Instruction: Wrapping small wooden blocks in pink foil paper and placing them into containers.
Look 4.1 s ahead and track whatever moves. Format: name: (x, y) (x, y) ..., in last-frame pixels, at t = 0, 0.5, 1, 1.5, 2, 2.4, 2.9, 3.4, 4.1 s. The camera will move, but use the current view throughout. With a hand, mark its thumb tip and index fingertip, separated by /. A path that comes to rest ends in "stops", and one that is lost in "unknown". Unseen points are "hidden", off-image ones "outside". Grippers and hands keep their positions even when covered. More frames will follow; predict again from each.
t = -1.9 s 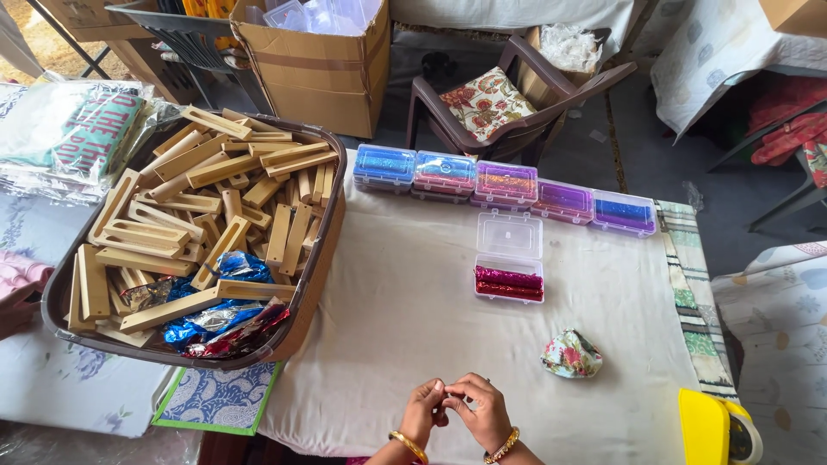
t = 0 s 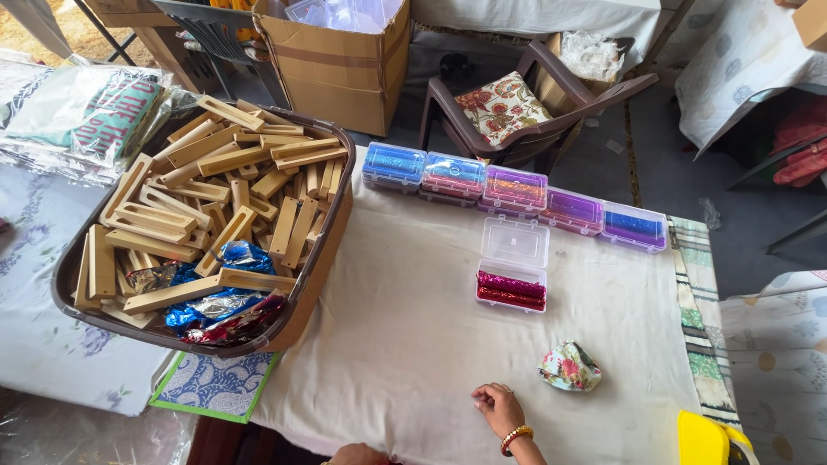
right hand: (476, 404)/(475, 397) (474, 403)/(474, 396) (442, 369)/(454, 330) (705, 336)/(700, 325) (439, 392)/(436, 380) (403, 355)/(400, 345) (400, 336)/(400, 328) (392, 343)/(389, 348) (365, 334)/(363, 335)

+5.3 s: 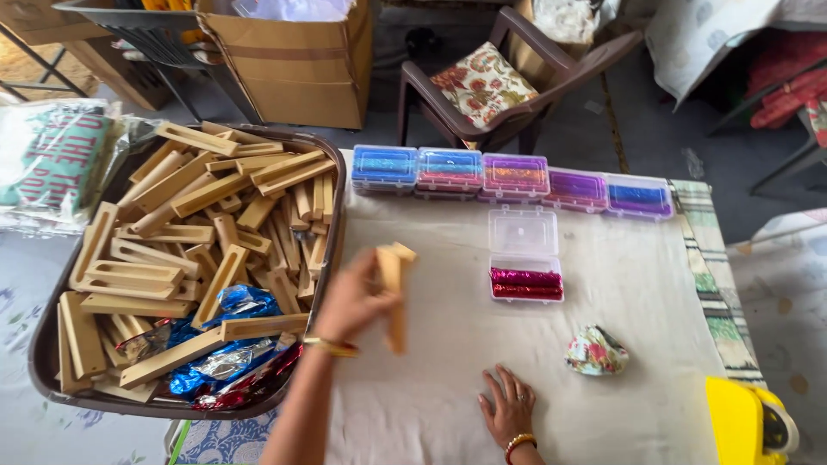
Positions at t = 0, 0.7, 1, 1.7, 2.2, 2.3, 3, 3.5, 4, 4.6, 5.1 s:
floral cloth: (596, 353) (596, 353) (596, 353) (596, 353) (591, 340) (594, 339) (552, 356) (555, 356) (461, 351) (510, 336) (454, 339)
slotted wooden block: (393, 300) (465, 348) (465, 356) (464, 340) (462, 341) (462, 340) (475, 336) (474, 338) (483, 342) (478, 345) (447, 341)
slotted wooden block: (403, 265) (474, 341) (470, 346) (481, 339) (482, 337) (482, 337) (475, 321) stops
left hand: (397, 294)/(392, 262) (454, 314)/(476, 322) (461, 313)/(455, 309) (467, 344)/(443, 315) (457, 354)/(453, 323) (446, 344)/(443, 315) (455, 352)/(458, 315) (444, 352)/(448, 341) (441, 353)/(447, 342) (446, 354)/(456, 347) (449, 354)/(445, 325)
right hand: (482, 395)/(487, 371) (474, 360)/(487, 336) (469, 370)/(479, 342) (484, 359)/(488, 337) (557, 346)/(572, 320) (567, 346)/(573, 320) (524, 365)/(533, 340) (531, 362)/(535, 339) (457, 367)/(442, 350) (519, 345)/(503, 327) (453, 350)/(454, 324)

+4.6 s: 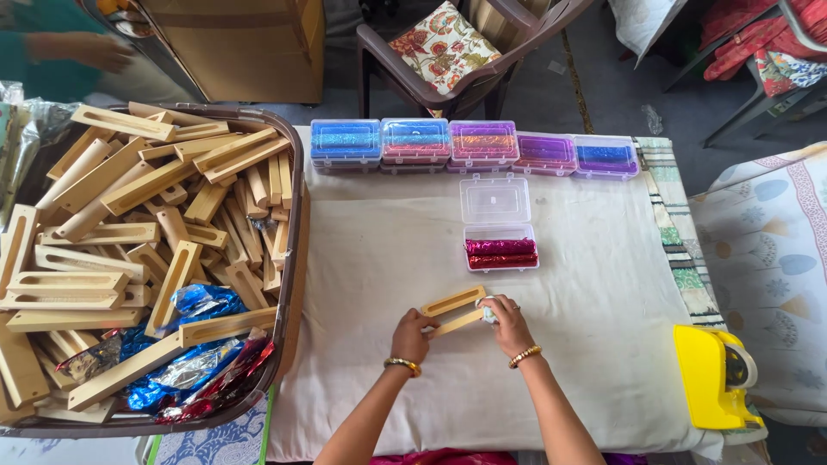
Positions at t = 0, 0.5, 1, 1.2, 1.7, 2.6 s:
floral cloth: (490, 310) (435, 319) (412, 333) (421, 332) (465, 313) (464, 325)
slotted wooden block: (459, 322) (428, 322) (428, 331) (416, 331) (444, 333) (447, 317)
left hand: (427, 334)/(436, 325) (430, 335)/(424, 306) (400, 331)/(401, 325) (402, 334)/(400, 324) (427, 350)/(426, 339) (451, 318)/(453, 299)
right hand: (499, 318)/(483, 302) (434, 330)/(433, 304) (424, 340)/(405, 317) (429, 338)/(412, 317) (462, 315)/(457, 301) (461, 318)/(459, 310)

